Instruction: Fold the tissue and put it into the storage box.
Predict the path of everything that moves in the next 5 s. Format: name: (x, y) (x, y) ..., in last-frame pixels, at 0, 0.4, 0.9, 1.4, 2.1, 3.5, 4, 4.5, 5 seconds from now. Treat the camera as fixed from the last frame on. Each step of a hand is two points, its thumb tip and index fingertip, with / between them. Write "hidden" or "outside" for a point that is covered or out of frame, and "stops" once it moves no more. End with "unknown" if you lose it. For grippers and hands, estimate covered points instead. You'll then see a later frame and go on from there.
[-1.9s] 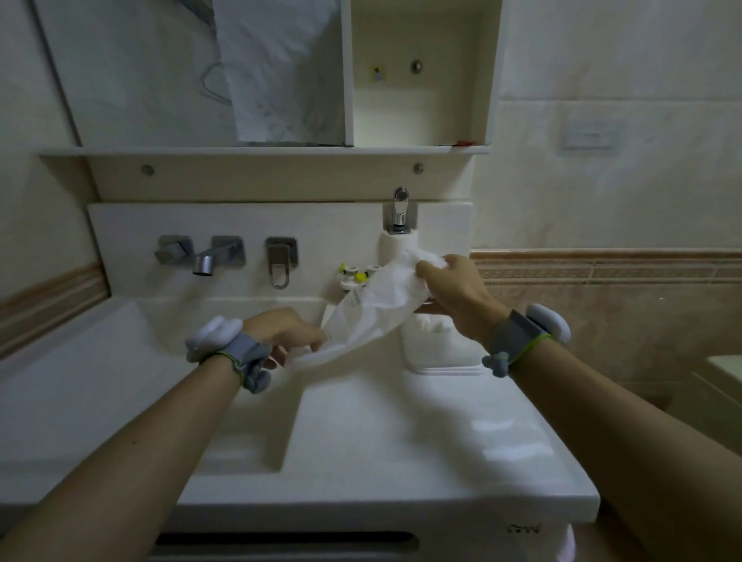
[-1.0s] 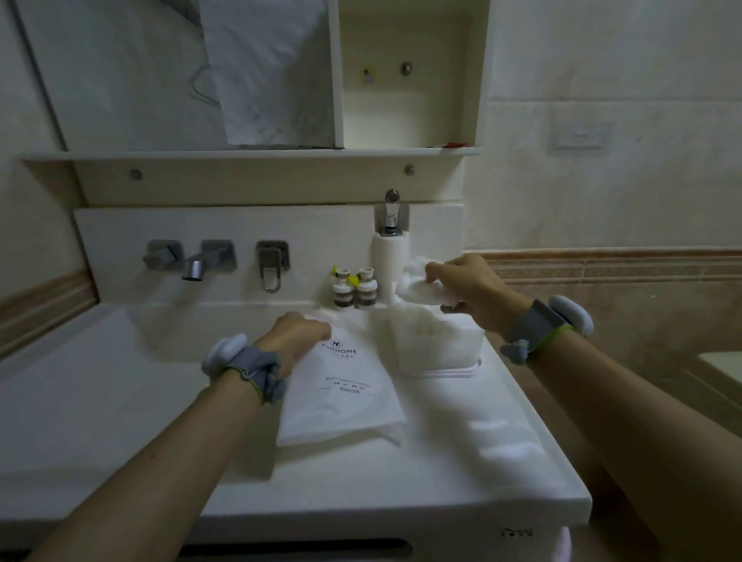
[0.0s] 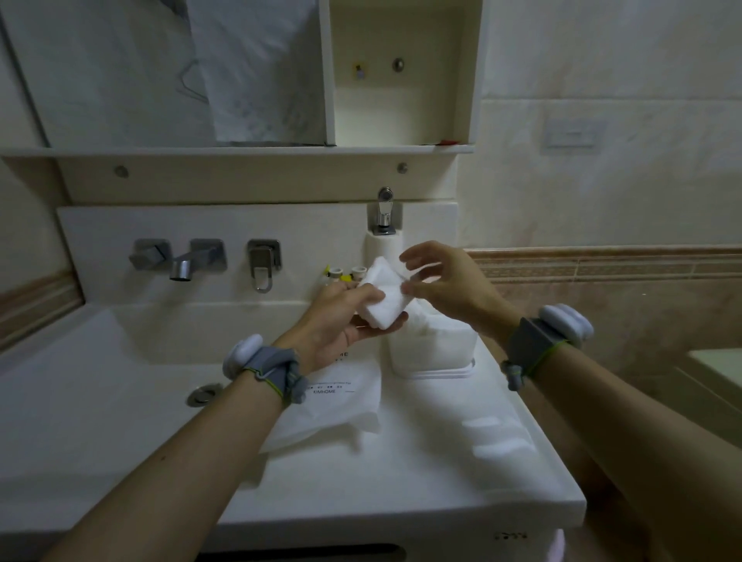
white tissue: (384, 294) (377, 298) (367, 302) (380, 307) (392, 302) (409, 297) (413, 303) (416, 311) (408, 313)
white tissue: hidden hidden hidden (339, 269) (308, 285) (364, 276) (362, 289) (368, 295) (371, 271)
left hand: (384, 296)/(388, 291) (381, 292)/(403, 283) (376, 278)/(390, 282) (367, 256)/(370, 267) (316, 245)/(316, 259) (413, 277)/(397, 276) (401, 310)/(398, 301) (412, 317)/(407, 292) (399, 291)/(393, 295)
right hand: (402, 283)/(400, 256) (384, 303)/(384, 274) (382, 300)/(371, 283) (393, 315)/(384, 307) (422, 312)/(400, 298) (423, 301)/(408, 287) (420, 306)/(406, 293) (413, 311)/(405, 306) (406, 306)/(396, 302)

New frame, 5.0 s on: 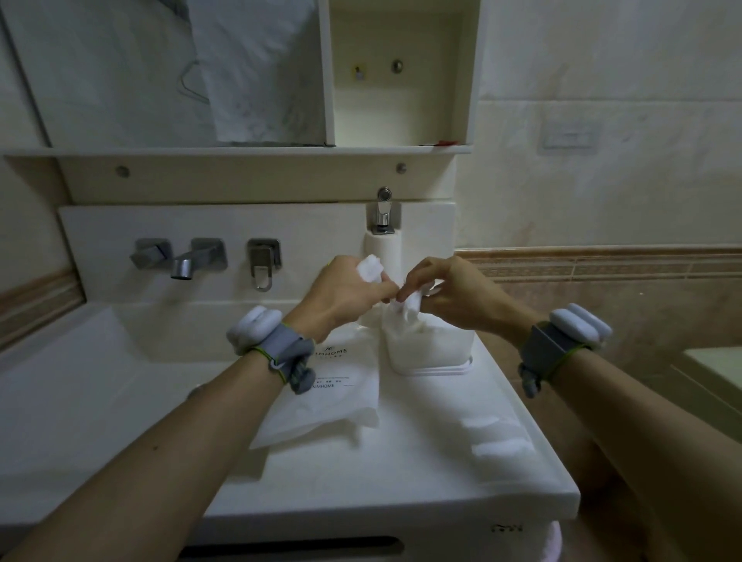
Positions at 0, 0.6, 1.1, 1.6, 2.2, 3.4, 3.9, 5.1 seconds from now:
white tissue: (406, 311) (404, 297) (405, 281) (445, 252) (409, 304) hidden hidden hidden
white tissue: (370, 269) (356, 275) (365, 278) (358, 278) (387, 314) (377, 276) (416, 271) hidden
left hand: (397, 288)/(392, 293) (394, 261)/(383, 292) (398, 302)/(388, 286) (381, 292)/(383, 281) (396, 324)/(383, 328) (387, 295)/(394, 285) (410, 265)/(407, 257) (416, 343)/(410, 318)
right hand: (404, 304)/(394, 299) (412, 295)/(401, 292) (409, 289)/(414, 247) (434, 263)/(437, 262) (413, 322)/(409, 298) (403, 300)/(408, 317) (407, 279)/(408, 272) (401, 315)/(411, 313)

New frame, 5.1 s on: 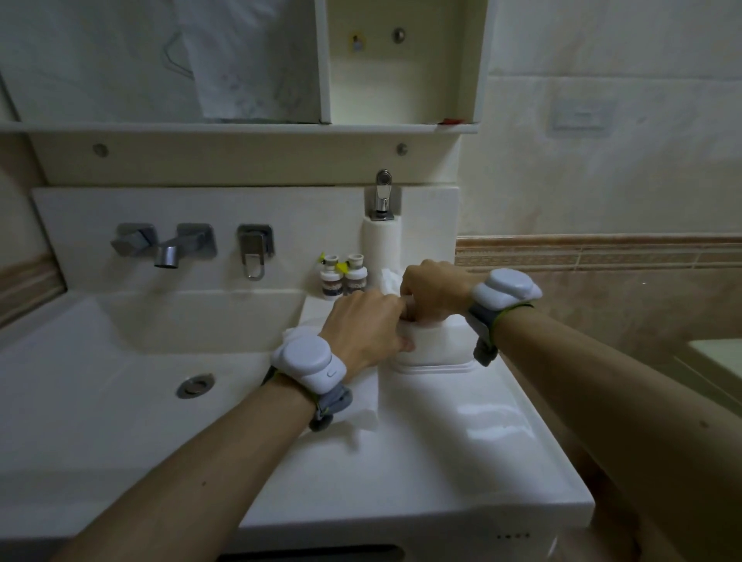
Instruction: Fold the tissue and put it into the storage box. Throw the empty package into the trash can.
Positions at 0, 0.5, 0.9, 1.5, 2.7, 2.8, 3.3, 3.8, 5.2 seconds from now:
white printed plastic package: (357, 400) (357, 400) (357, 400) (316, 391) (304, 326) (318, 333) (363, 348) (353, 300) (577, 386)
left hand: (418, 337)/(412, 311) (411, 341)/(399, 320) (411, 344)/(397, 305) (315, 332)/(291, 348) (310, 205)/(304, 241) (331, 212)/(324, 241) (367, 211)/(365, 240) (313, 181)/(320, 215) (546, 336)/(534, 345)
right hand: (401, 307)/(412, 305) (410, 314)/(410, 318) (410, 313)/(399, 315) (346, 310)/(340, 313) (381, 210)/(374, 199) (370, 210)/(366, 196) (364, 196)/(363, 206) (421, 242)/(421, 255) (568, 360)/(574, 365)

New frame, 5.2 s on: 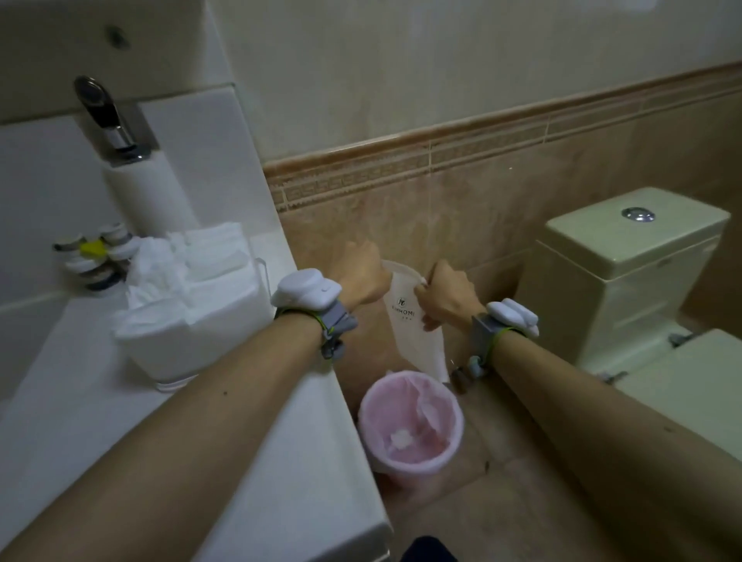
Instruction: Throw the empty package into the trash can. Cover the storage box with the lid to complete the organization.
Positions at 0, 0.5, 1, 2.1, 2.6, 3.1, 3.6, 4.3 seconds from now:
white printed plastic package: (415, 322) (401, 333) (405, 419) hidden hidden hidden hidden hidden
translucent storage box: (195, 311) (195, 311) (195, 311) (180, 323) (29, 328) (17, 390) (40, 379) (89, 391)
white plastic lid: (176, 384) (176, 384) (176, 384) (176, 384) (176, 384) (176, 384) (137, 337) outside
left hand: (381, 268)/(369, 283) (370, 266)/(362, 281) (369, 265)/(356, 283) (143, 271)/(142, 288) outside/(38, 275) outside/(17, 347) outside (13, 226)/(56, 256)
right hand: (420, 284)/(428, 286) (416, 319)/(425, 317) (408, 355)/(415, 341) (245, 269)/(257, 292) (149, 277)/(159, 303) (109, 323)/(130, 344) (132, 371)/(154, 347) outside

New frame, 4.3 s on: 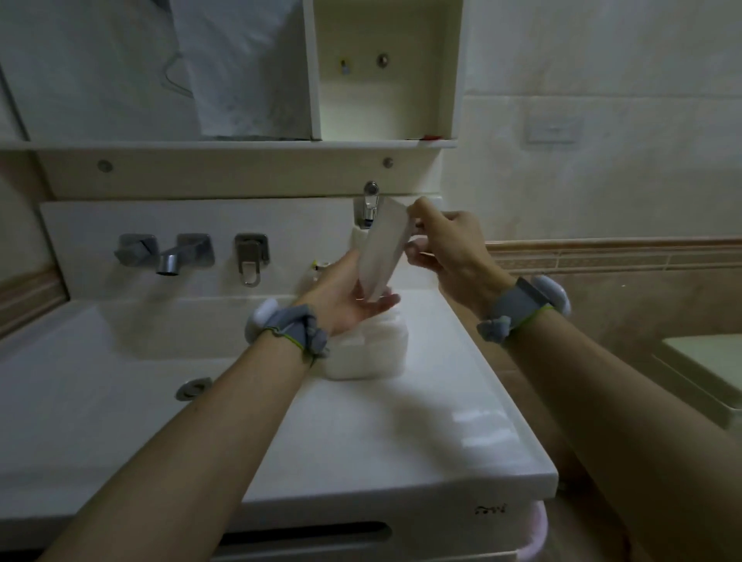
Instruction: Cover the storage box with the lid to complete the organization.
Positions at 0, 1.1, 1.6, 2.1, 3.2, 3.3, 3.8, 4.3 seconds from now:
translucent storage box: (364, 345) (364, 345) (364, 345) (364, 345) (363, 345) (363, 345) (416, 334) (416, 321)
white plastic lid: (384, 248) (359, 311) (361, 312) (360, 310) (364, 310) (364, 310) (408, 301) (409, 292)
left hand: (369, 253)/(381, 272) (322, 308)/(318, 319) (322, 319)/(325, 334) (349, 302)/(329, 289) (345, 297)/(350, 300) (341, 297)/(341, 309) (406, 350)/(390, 292) (415, 340)/(390, 287)
right hand: (406, 211)/(399, 227) (384, 308)/(396, 316) (389, 315)/(394, 325) (372, 312)/(387, 325) (376, 292)/(391, 287) (374, 291)/(391, 286) (420, 299)/(431, 302) (422, 287)/(425, 284)

